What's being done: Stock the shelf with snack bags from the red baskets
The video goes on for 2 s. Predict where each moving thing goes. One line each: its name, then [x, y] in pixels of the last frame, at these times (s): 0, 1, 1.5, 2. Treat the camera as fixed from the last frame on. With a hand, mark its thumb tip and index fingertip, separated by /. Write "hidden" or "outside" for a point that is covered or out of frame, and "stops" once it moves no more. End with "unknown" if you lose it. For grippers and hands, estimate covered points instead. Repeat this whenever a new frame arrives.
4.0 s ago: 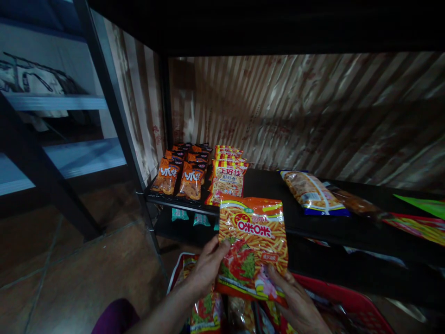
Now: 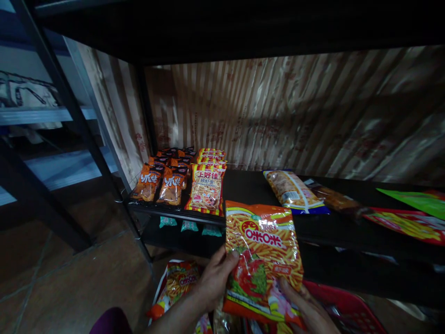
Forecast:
orange Mimi shrimp stick snack bag: [263, 258] [279, 295] [280, 276] [291, 277]
left hand: [236, 251]/[240, 243] [258, 291]/[257, 274] [260, 273]/[255, 264] [268, 273]/[262, 263]
right hand: [276, 278]/[267, 276] [300, 332]/[285, 316] unknown

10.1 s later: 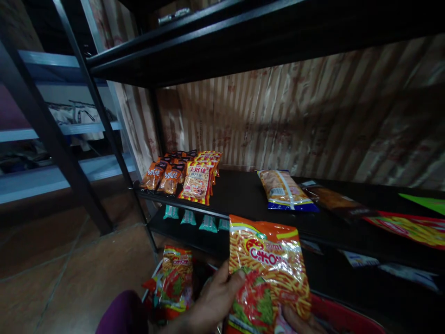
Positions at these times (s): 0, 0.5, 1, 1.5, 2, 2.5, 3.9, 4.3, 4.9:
orange Mimi shrimp stick snack bag: hidden [261, 265] [252, 243] [246, 240] [249, 256] [248, 252] [229, 239] [239, 226] [233, 216]

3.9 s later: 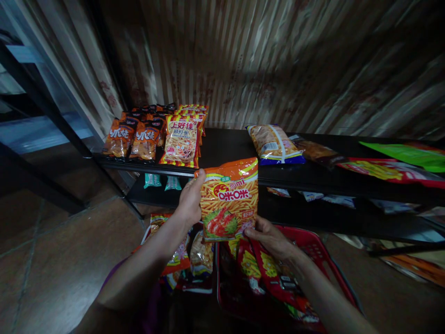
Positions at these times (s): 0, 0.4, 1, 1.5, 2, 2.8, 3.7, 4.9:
orange Mimi shrimp stick snack bag: [229, 199] [241, 185] [233, 175] [236, 172] [242, 165] [244, 168] [244, 164] [241, 168]
left hand: [208, 170]/[214, 176] [224, 185]/[228, 177] [214, 178]/[220, 179] [218, 177]/[221, 172] [231, 192]/[227, 177] [227, 194]/[228, 174] [227, 190]/[224, 169] [222, 188]/[222, 178]
right hand: [245, 232]/[238, 218] [253, 214]/[250, 209] [253, 203]/[251, 197] [259, 208]/[258, 209] [267, 198]/[260, 195] [262, 194]/[262, 180] [258, 191]/[260, 177] [263, 188]/[257, 184]

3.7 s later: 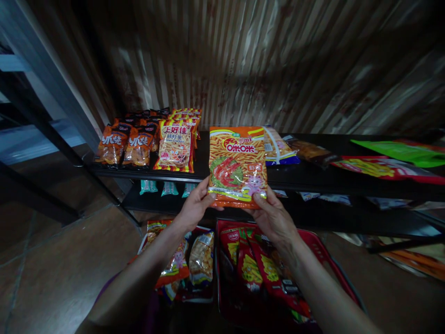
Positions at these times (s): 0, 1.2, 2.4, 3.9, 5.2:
orange Mimi shrimp stick snack bag: [238, 167] [235, 171] [237, 170] [243, 164] [217, 180]
left hand: [222, 194]/[219, 172] [217, 193]/[217, 181] [225, 194]/[219, 175] [218, 190]/[216, 176] [218, 187]/[228, 187]
right hand: [253, 194]/[255, 179] [258, 191]/[252, 187] [257, 201]/[256, 197] [260, 195]/[259, 190] [231, 236]/[226, 214]

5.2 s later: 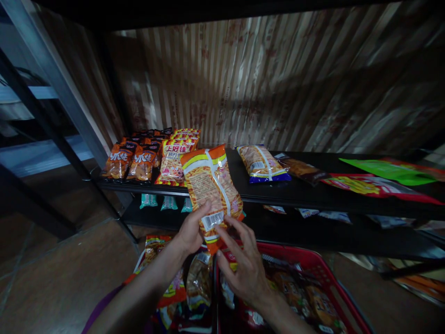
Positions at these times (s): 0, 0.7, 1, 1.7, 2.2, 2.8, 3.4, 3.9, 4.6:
orange Mimi shrimp stick snack bag: [212, 195] [223, 204] [220, 202] [230, 215] [239, 209] [222, 190] [225, 185] [226, 184] [222, 181]
left hand: [212, 202]/[222, 202] [212, 204]/[220, 208] [211, 200]/[211, 197] [215, 207]/[216, 211] [220, 236]/[225, 229] [212, 208]/[216, 205] [214, 219]/[215, 195] [215, 219]/[214, 196] [216, 216]/[213, 191]
right hand: [226, 250]/[219, 227] [244, 222]/[240, 215] [241, 222]/[235, 214] [253, 208]/[247, 205] [259, 203]/[257, 202] [245, 216]/[241, 206] [242, 219]/[241, 205] [243, 218]/[242, 201] [249, 218]/[251, 199]

